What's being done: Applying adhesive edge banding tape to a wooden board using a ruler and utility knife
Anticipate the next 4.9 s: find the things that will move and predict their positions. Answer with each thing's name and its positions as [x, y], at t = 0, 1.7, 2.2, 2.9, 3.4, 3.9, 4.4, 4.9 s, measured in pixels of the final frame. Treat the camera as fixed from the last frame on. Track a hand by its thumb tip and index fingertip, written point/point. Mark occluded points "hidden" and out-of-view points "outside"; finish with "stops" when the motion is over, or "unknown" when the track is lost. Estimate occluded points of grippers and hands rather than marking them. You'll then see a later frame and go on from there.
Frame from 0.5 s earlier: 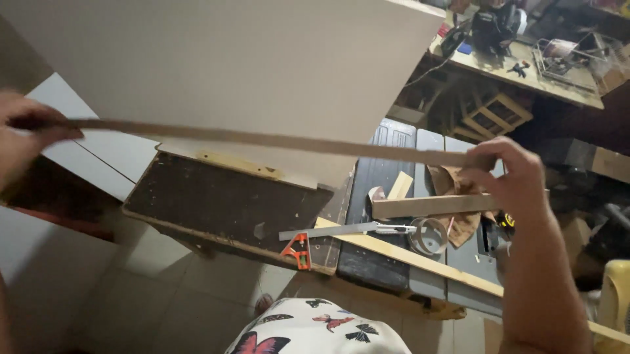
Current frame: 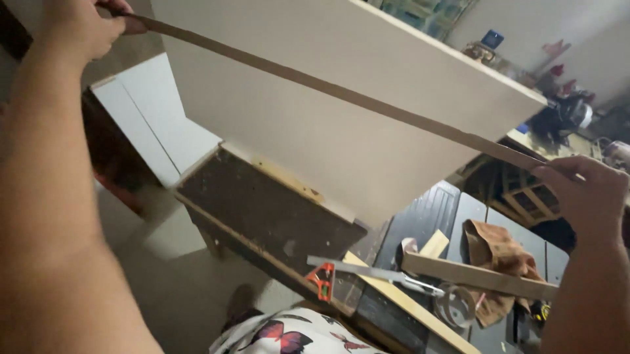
brown edge banding strip: [335, 90] [328, 35] [317, 153] [303, 285] [395, 271] [406, 255] [389, 258] [389, 258]
left hand: [139, 23]/[124, 20] outside unknown
right hand: [539, 167]/[546, 167] [530, 136]/[530, 143] unknown

